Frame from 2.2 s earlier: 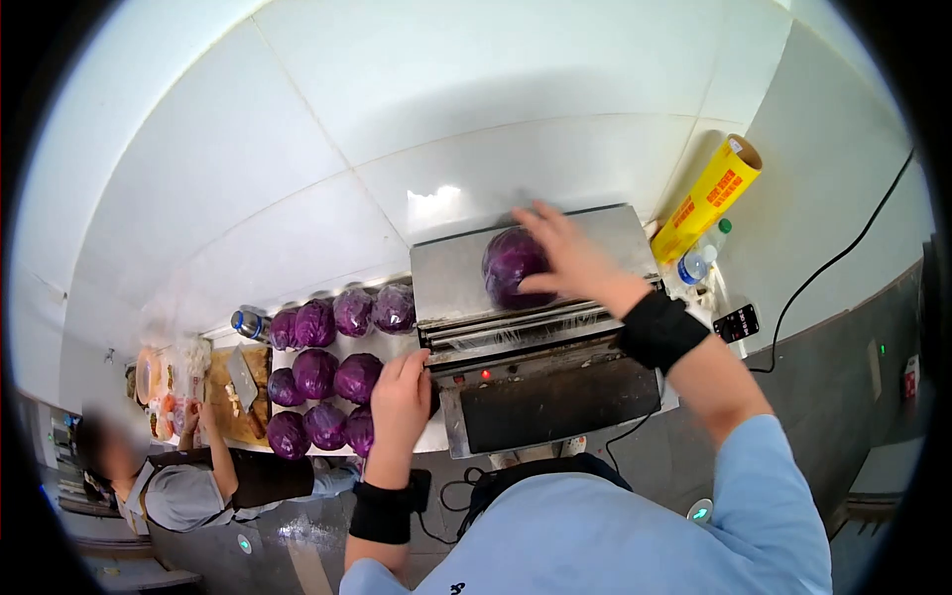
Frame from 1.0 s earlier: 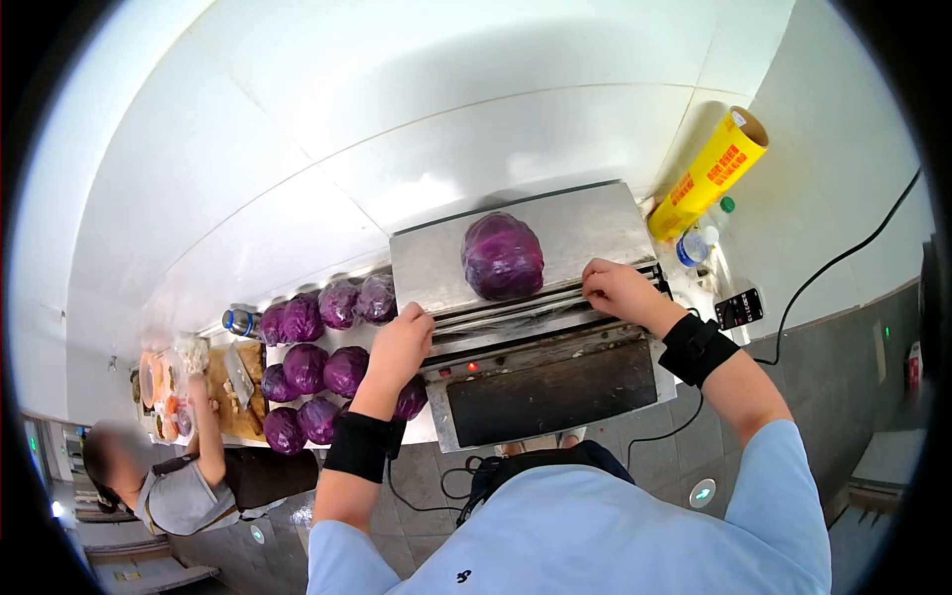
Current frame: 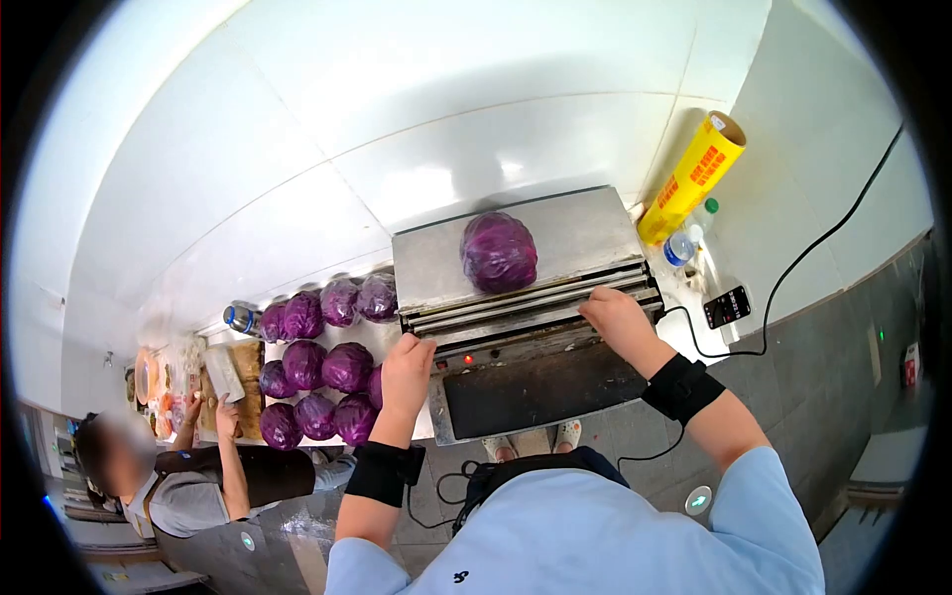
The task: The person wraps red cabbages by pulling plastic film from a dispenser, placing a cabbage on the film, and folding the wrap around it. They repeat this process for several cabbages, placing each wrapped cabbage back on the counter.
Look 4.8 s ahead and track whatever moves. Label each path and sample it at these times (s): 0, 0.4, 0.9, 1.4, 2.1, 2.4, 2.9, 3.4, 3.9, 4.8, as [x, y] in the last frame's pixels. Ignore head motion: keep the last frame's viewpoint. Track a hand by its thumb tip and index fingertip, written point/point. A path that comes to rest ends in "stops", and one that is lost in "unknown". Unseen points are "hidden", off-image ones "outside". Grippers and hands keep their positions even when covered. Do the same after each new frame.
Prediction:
sheet of clear plastic film: [509, 321] [514, 340] [518, 364] [544, 392] [482, 184] [488, 201] [495, 244] [499, 257] [498, 250] [494, 250]
left hand: [433, 350]/[431, 346] [431, 376]/[428, 371] [427, 419]/[422, 415] [408, 465]/[406, 461] [377, 164]/[383, 167] [402, 186]/[401, 189] [436, 237]/[434, 240] [443, 265]/[439, 258] [458, 228]/[472, 222] [506, 292]/[460, 228]
right hand: [588, 317]/[588, 315] [599, 340]/[598, 334] [626, 381]/[624, 376] [685, 419]/[681, 410] [567, 124]/[578, 128] [550, 146]/[560, 149] [546, 201]/[555, 198] [556, 231]/[560, 228] [507, 205]/[493, 210] [512, 294]/[504, 211]

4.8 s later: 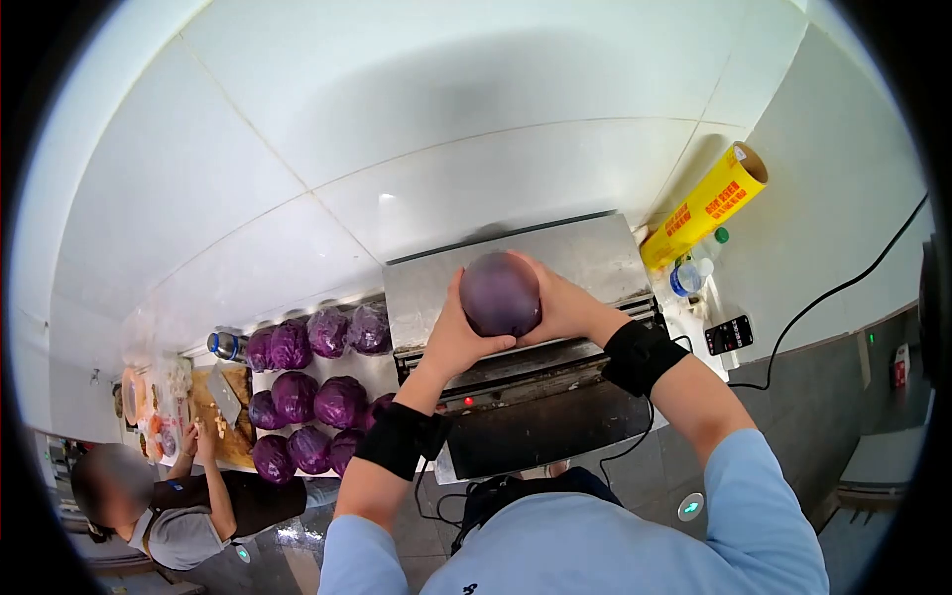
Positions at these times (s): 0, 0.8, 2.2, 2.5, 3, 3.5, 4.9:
red cabbage: [500, 295] [531, 404] [535, 472] [539, 512] [534, 521] [543, 555] [577, 537]
sheet of clear plastic film: [500, 295] [529, 401] [535, 472] [536, 511] [536, 513] [543, 533] [568, 525]
left hand: [512, 342]/[460, 267] [538, 452]/[479, 373] [526, 521]/[494, 455] [482, 528]/[487, 507] [496, 549]/[496, 531] [504, 503]/[518, 453] [490, 517]/[512, 466]
right hand: [519, 343]/[510, 252] [550, 441]/[543, 366] [552, 506]/[544, 436] [556, 529]/[543, 476] [564, 508]/[541, 494] [589, 578]/[542, 485] [594, 572]/[593, 487]

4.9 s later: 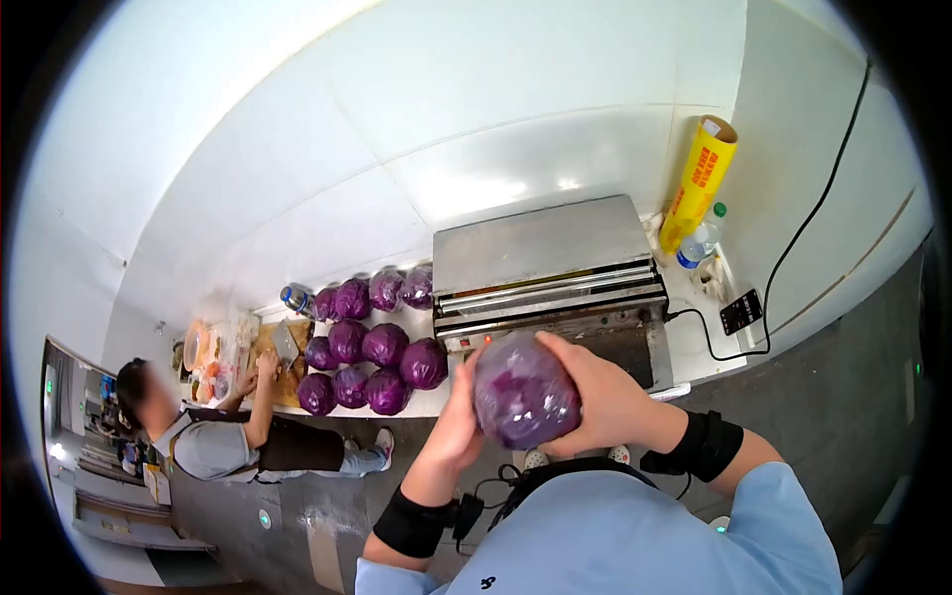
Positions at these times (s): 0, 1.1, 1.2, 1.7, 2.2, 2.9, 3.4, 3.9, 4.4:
red cabbage: [527, 390] [528, 400] [520, 392] [513, 379] [465, 397] [441, 361] [382, 338] [363, 328] [353, 292]
red cabbage: [351, 299] [351, 299] [351, 299] [351, 299] [351, 299] [351, 299] [353, 295] [342, 282] [278, 325]
sheet of clear plastic film: [527, 390] [528, 400] [520, 392] [513, 379] [465, 397] [441, 361] [382, 338] [363, 328] [353, 292]
left hand: [459, 357]/[494, 347] [460, 376]/[514, 359] [450, 376]/[504, 357] [428, 367]/[462, 351] [397, 368]/[431, 356] [337, 319]/[319, 304] [361, 315]/[348, 277] [346, 287]/[330, 266] [259, 330]/[267, 323]
right hand: [547, 450]/[541, 338] [530, 324]/[503, 327] [574, 285]/[540, 284] [519, 330]/[493, 340] [464, 354]/[445, 356] [459, 336]/[435, 341] [367, 315]/[375, 314] [354, 303]/[352, 309] [328, 273]/[362, 277]

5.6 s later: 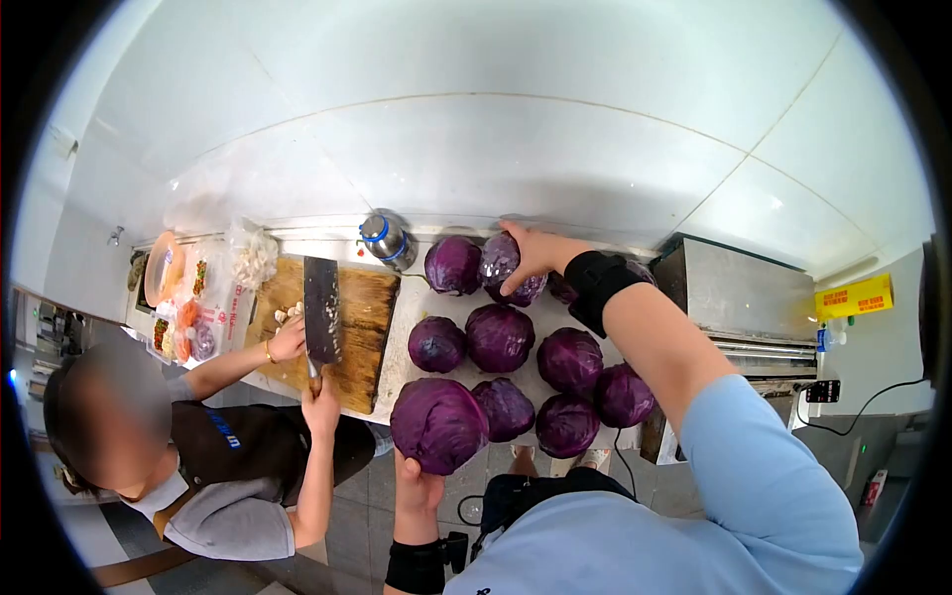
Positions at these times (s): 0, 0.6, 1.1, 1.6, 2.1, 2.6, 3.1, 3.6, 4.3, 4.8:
red cabbage: [439, 424] [439, 429] [442, 427] [695, 442] [835, 368] [793, 305] [785, 315] [778, 314] stops
sheet of clear plastic film: hidden hidden hidden hidden hidden [806, 375] [806, 375] [806, 375] [806, 375] [786, 369]
left hand: [411, 464]/[414, 409] [413, 468]/[414, 412] [410, 467]/[419, 412] [681, 456]/[659, 402] [827, 394]/[815, 355] [802, 325]/[778, 280] [791, 338]/[771, 293] [782, 336]/[766, 290] [746, 365]/[748, 360] [734, 371]/[733, 366]
right hand: [508, 295]/[506, 229] [518, 298]/[499, 240] [511, 302]/[498, 243] [746, 406]/[688, 424] [845, 398]/[843, 344] [803, 344]/[811, 283] [792, 348]/[807, 293] [786, 348]/[802, 293] [822, 353]/[826, 338] [803, 372]/[801, 370]

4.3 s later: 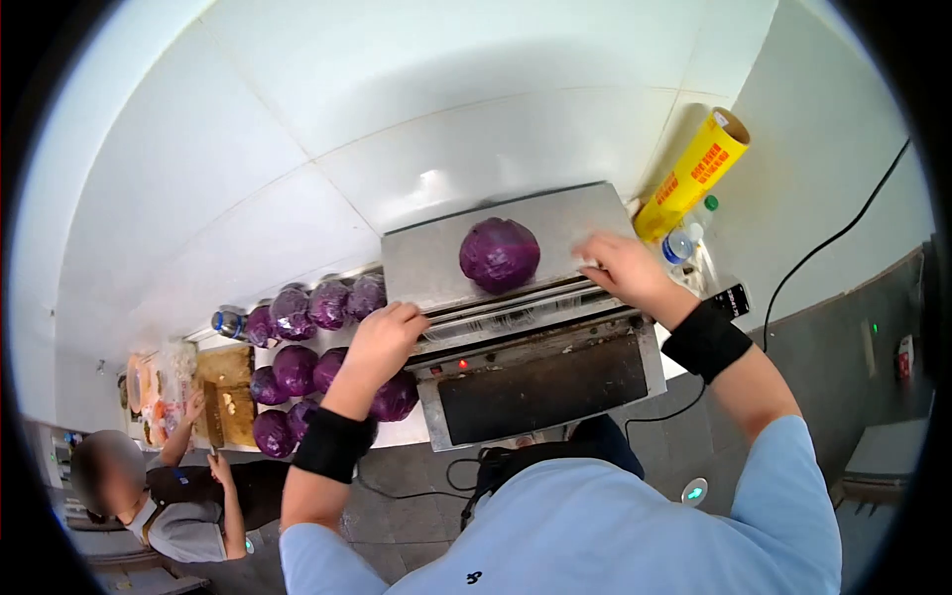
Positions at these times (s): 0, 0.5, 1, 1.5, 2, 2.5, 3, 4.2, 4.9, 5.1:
sheet of clear plastic film: [506, 318] [505, 317] [506, 318] [504, 316] [501, 310] [504, 315] [504, 351] [565, 461] [478, 219] [478, 199]
left hand: [415, 335]/[419, 329] [423, 343]/[425, 339] [425, 337]/[426, 335] [423, 331]/[423, 329] [427, 328]/[425, 320] [430, 343]/[428, 340] [420, 368]/[417, 363] [420, 493]/[419, 491] [359, 175]/[360, 181] [377, 167]/[376, 175]
right hand: [587, 272]/[575, 251] [594, 305]/[591, 303] [592, 302]/[590, 299] [584, 299]/[587, 296] [581, 297]/[580, 292] [582, 311]/[584, 309] [595, 336]/[598, 333] [679, 456]/[682, 449] [591, 133]/[607, 137] [567, 124]/[581, 129]

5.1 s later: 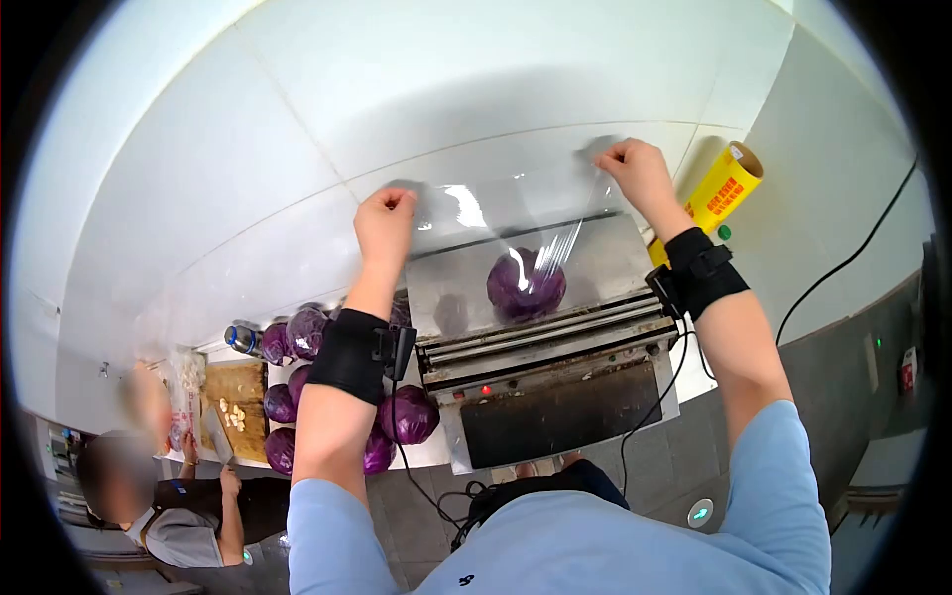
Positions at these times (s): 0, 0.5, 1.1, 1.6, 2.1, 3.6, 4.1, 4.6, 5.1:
red cabbage: [525, 284] [525, 284] [525, 284] [525, 284] [524, 283] [545, 367] [551, 404] [551, 406] [549, 427]
sheet of clear plastic film: [513, 231] [516, 270] [523, 283] [526, 283] [525, 283] [546, 363] [543, 380] [542, 384] [544, 423]
left hand: [410, 193]/[408, 201] [439, 240]/[435, 242] [458, 297]/[452, 292] [440, 256]/[442, 251] [495, 255]/[497, 261] [554, 405]/[509, 337] [561, 444]/[515, 374] [558, 445]/[515, 378] [556, 455]/[514, 400]
right hand: [596, 159]/[608, 164] [565, 213]/[575, 215] [577, 259]/[583, 251] [604, 219]/[602, 220] [540, 238]/[527, 249] [560, 407]/[558, 329] [566, 441]/[563, 367] [565, 444]/[562, 370] [563, 458]/[558, 391]

